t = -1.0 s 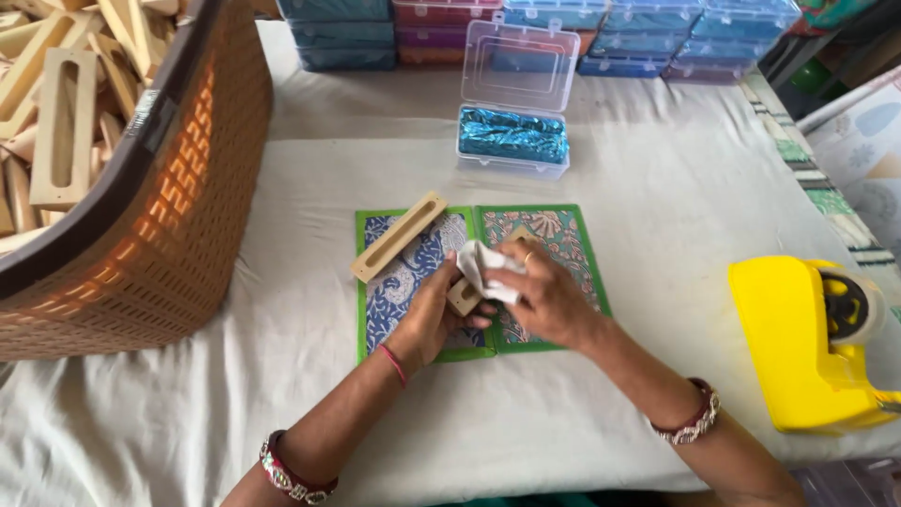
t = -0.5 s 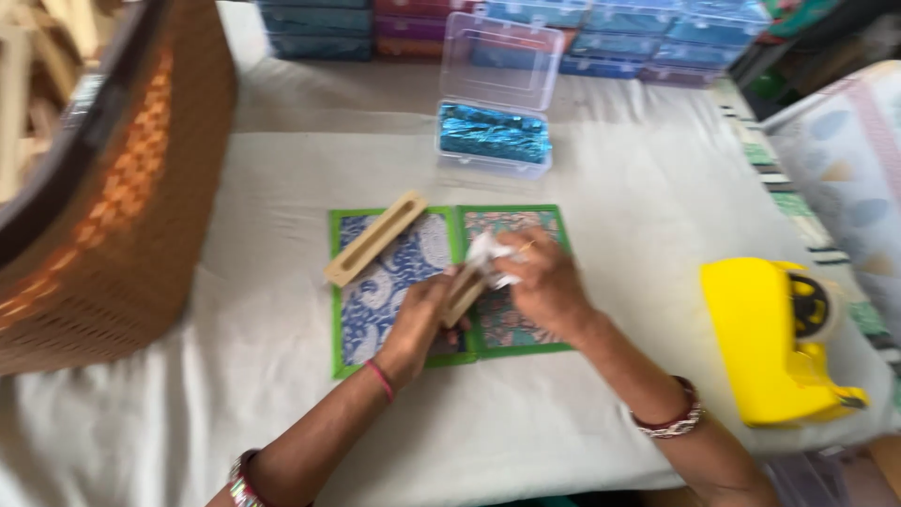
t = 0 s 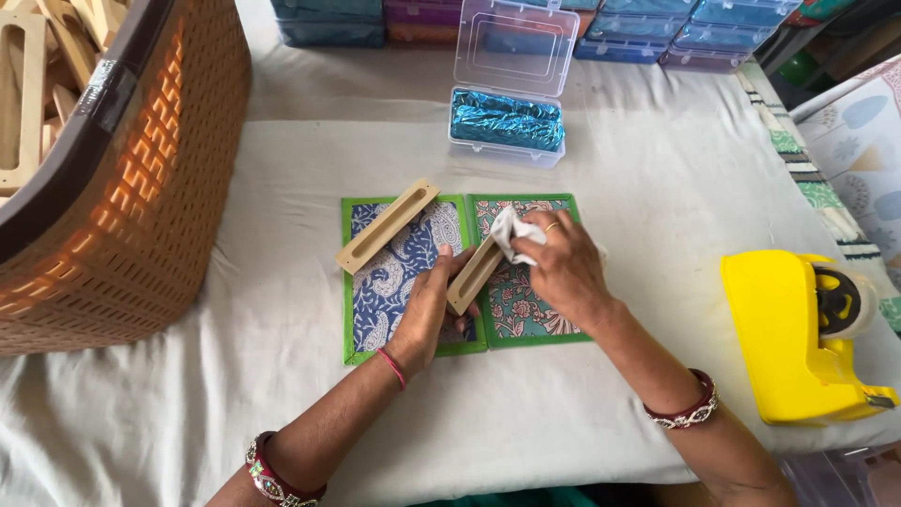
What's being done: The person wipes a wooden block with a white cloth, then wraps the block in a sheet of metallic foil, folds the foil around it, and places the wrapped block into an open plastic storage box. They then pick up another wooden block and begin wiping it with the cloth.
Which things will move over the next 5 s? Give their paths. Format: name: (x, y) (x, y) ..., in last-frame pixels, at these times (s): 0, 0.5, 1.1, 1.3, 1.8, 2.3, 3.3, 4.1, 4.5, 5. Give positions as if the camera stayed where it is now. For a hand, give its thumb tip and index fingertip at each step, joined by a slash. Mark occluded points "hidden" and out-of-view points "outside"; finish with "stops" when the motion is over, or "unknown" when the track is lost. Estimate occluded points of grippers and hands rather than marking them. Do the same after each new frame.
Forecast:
slotted wooden block: (483, 265) (479, 266) (485, 263) (472, 263) (488, 271) (481, 249) (489, 235) (504, 255) (498, 257) (494, 234)
white cloth: (517, 235) (513, 235) (534, 224) (499, 227) (502, 232) (496, 259) (464, 276) (593, 211) (476, 275) (556, 237)
left hand: (445, 247)/(478, 255) (446, 250)/(473, 260) (457, 269)/(465, 251) (445, 260)/(465, 257) (476, 278)/(485, 294) (460, 250)/(479, 244) (416, 245)/(477, 243) (462, 257)/(489, 252) (437, 249)/(479, 252) (466, 255)/(459, 230)
right hand: (542, 256)/(517, 246) (525, 263)/(503, 258) (542, 246)/(527, 225) (515, 257)/(505, 228) (502, 256)/(495, 223) (493, 283)/(489, 244) (463, 302)/(464, 272) (587, 218)/(593, 191) (484, 302)/(466, 274) (552, 234)/(562, 210)

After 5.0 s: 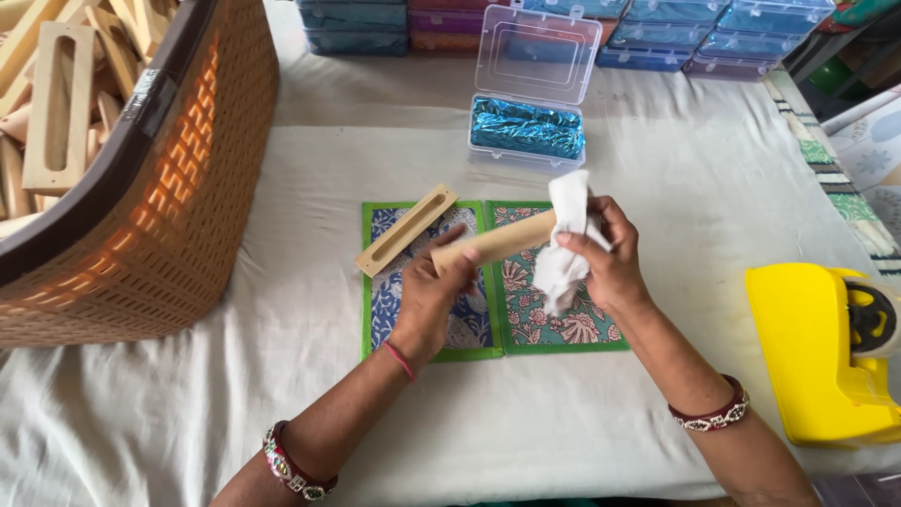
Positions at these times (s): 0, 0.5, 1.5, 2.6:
slotted wooden block: (505, 238) (456, 271) (484, 271) (519, 255)
white cloth: (567, 241) (534, 267) (514, 302) (565, 234)
left hand: (477, 258)/(471, 233) (427, 229)/(380, 197) (471, 263)/(488, 205) (487, 298)/(484, 258)
right hand: (563, 238)/(573, 214) (545, 289)/(530, 259) (494, 327)/(497, 283) (562, 263)/(550, 242)

